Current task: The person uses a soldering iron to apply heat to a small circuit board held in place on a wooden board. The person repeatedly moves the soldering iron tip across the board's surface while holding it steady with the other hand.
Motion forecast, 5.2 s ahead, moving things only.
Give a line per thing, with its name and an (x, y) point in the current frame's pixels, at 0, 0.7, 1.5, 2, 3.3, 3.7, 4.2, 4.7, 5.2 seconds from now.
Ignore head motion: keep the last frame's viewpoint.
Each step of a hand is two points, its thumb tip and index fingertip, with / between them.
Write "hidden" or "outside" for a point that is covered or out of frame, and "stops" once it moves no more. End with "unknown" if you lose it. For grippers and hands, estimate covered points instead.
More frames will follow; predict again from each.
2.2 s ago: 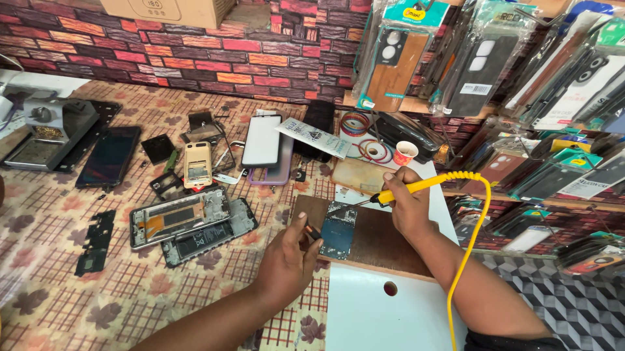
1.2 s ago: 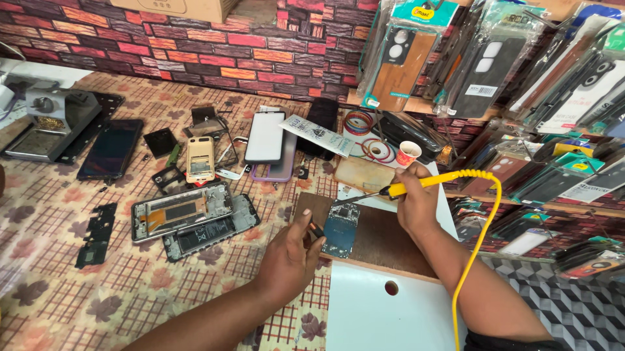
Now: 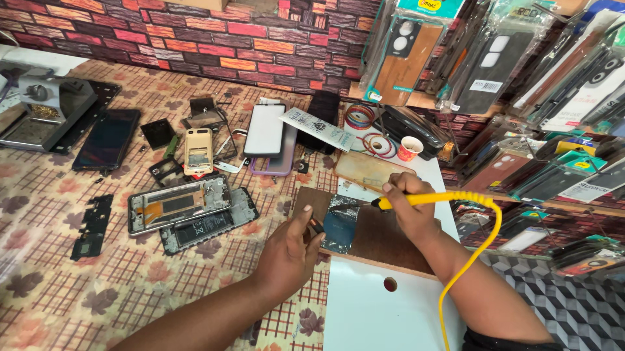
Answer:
yellow soldering iron: (388, 203) (395, 189) (389, 193) (393, 190) (394, 188) (390, 189) (381, 205) (395, 184) (392, 188)
right hand: (388, 187)/(404, 200) (397, 171)/(409, 183) (392, 176)/(402, 189) (396, 171)/(405, 184) (398, 169)/(405, 182) (392, 172)/(402, 184) (382, 188)/(396, 202) (398, 166)/(405, 179) (394, 167)/(403, 181)

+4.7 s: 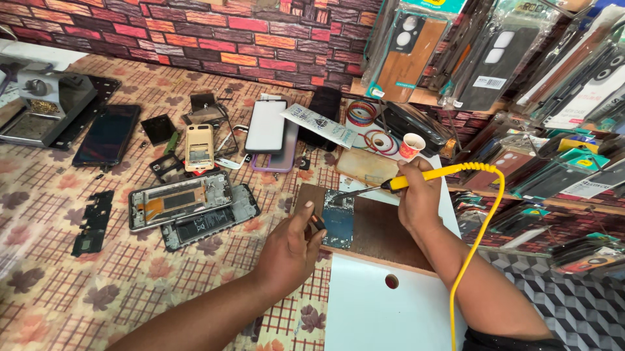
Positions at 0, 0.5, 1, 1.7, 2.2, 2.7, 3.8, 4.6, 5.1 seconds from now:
yellow soldering iron: (399, 182) (396, 186) (388, 199) (399, 184) (397, 186) (385, 207) (399, 185) (407, 181) (401, 185)
right hand: (403, 164)/(409, 177) (399, 165)/(407, 179) (389, 180)/(401, 195) (403, 165)/(411, 179) (400, 167)/(411, 181) (384, 191)/(400, 204) (401, 165)/(411, 179) (411, 163)/(417, 174) (403, 166)/(414, 179)

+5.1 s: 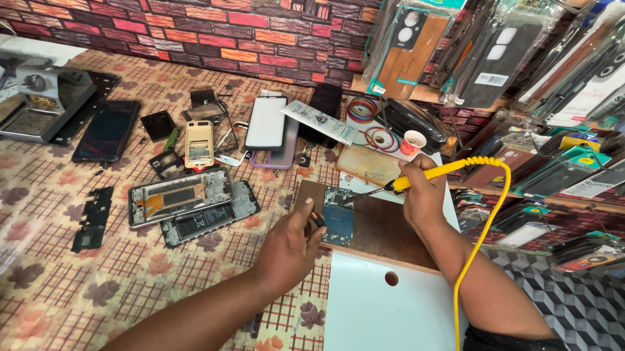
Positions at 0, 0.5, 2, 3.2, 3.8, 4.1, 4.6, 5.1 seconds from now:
yellow soldering iron: (401, 183) (401, 184) (403, 185) (404, 187) (394, 201) (410, 183) stops
right hand: (404, 164)/(415, 178) (403, 165)/(413, 179) (405, 167)/(416, 180) (406, 168)/(416, 181) (395, 184)/(411, 198) (414, 165)/(421, 178) stops

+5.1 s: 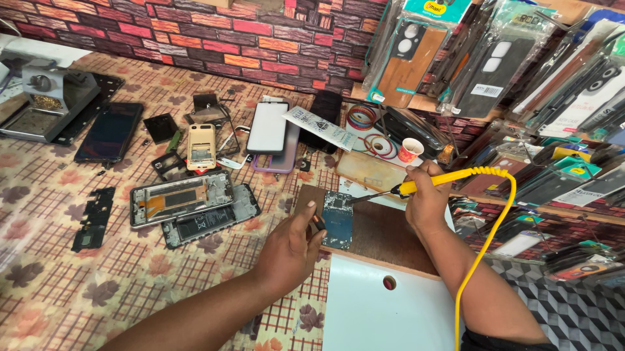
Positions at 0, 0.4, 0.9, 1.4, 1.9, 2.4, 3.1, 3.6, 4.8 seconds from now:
yellow soldering iron: (408, 188) (405, 190) (390, 217) (410, 192) (407, 193) (405, 197) (409, 195) (401, 201) (410, 188)
right hand: (412, 170)/(421, 183) (407, 173)/(417, 184) (383, 202)/(403, 217) (414, 173)/(422, 187) (411, 174)/(420, 186) (409, 179)/(418, 193) (413, 177)/(421, 189) (404, 183)/(415, 198) (413, 171)/(421, 183)

